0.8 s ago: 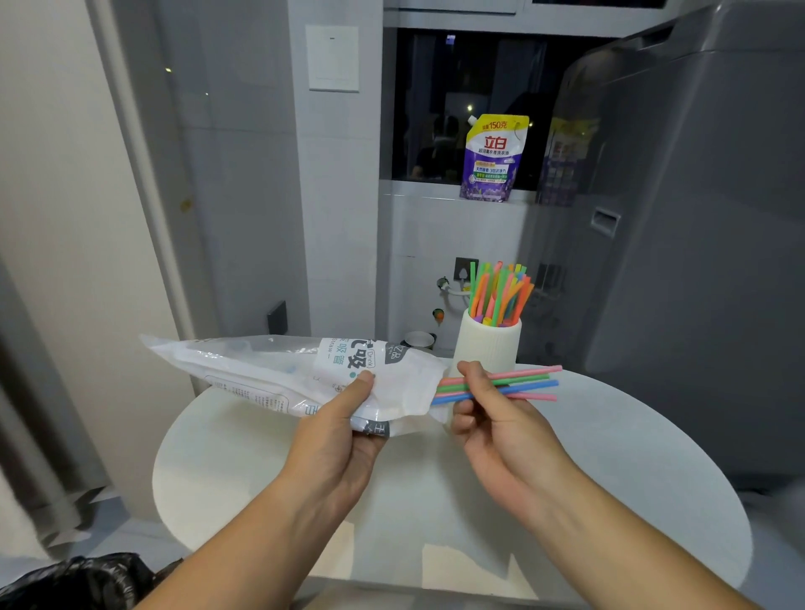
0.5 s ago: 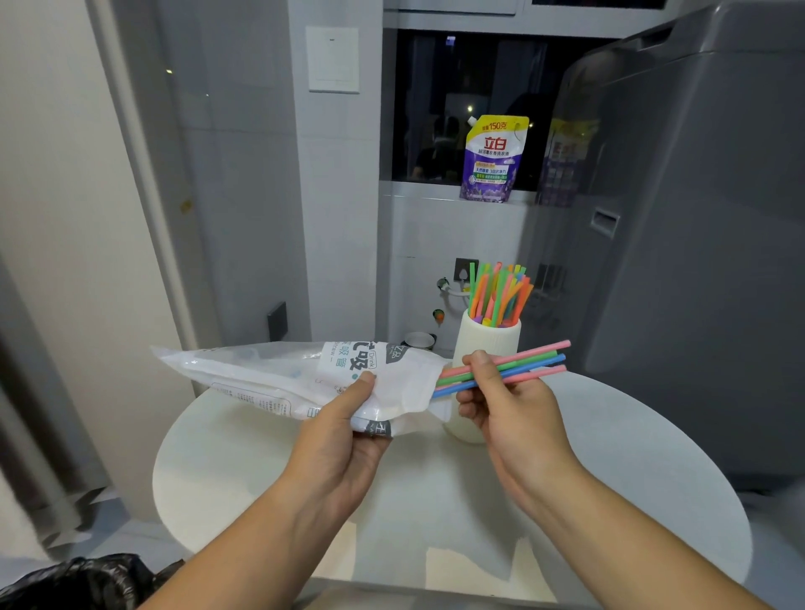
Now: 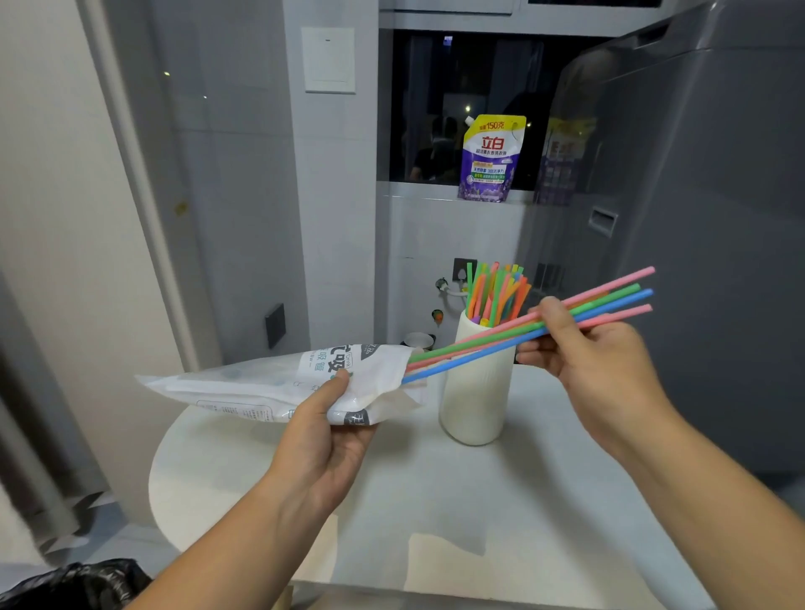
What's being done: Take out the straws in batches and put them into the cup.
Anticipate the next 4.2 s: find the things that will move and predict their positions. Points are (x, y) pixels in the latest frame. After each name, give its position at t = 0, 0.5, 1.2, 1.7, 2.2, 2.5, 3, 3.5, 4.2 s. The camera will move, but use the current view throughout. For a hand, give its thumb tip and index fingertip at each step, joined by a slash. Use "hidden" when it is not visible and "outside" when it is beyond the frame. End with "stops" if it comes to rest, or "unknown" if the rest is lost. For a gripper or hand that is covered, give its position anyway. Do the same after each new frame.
bunch of colorful straws: (526, 328) (635, 271) (611, 229) (564, 201) (541, 194) (535, 198) (526, 210) (537, 198) (541, 197)
right hand: (547, 298)/(524, 320) (665, 231)/(651, 245) (613, 188)/(606, 211) (553, 159)/(558, 169) (527, 147)/(543, 150) (519, 154)/(538, 155) (506, 162)/(529, 160) (521, 153)/(543, 158) (528, 153)/(548, 159)

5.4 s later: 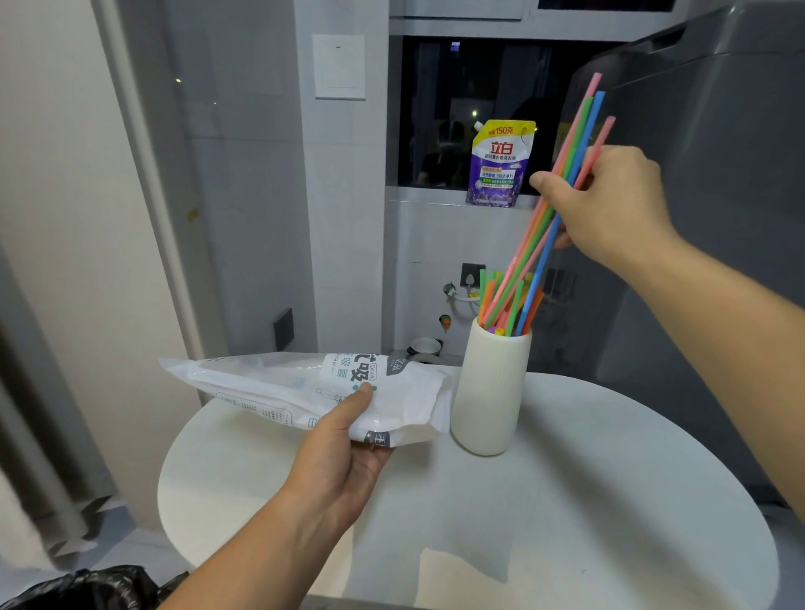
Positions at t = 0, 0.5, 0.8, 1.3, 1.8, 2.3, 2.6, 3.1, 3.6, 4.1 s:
white plastic straw wrapper: (314, 392) (316, 393) (316, 393) (317, 392) (317, 393) (318, 393) (318, 393) (317, 393) (321, 387) (331, 383)
bunch of colorful straws: (550, 209) (540, 218) (534, 219) (532, 221) (521, 259) (520, 270) (520, 276) (517, 276) hidden hidden
left hand: (380, 387)/(383, 372) (381, 387)/(384, 374) (380, 388)/(382, 372) (381, 387)/(382, 372) (381, 388)/(383, 372) (381, 389)/(385, 373) (381, 387)/(386, 372) (381, 387)/(384, 370) (388, 387)/(388, 365) (394, 397)/(394, 369)
right hand: (534, 170)/(553, 174) (520, 183)/(534, 179) (517, 186)/(528, 184) (514, 191)/(521, 188) (504, 231)/(517, 229) (505, 239)/(517, 237) (500, 254)/(515, 254) (492, 223)/(534, 158) (480, 241)/(491, 220) (481, 263)/(495, 227)

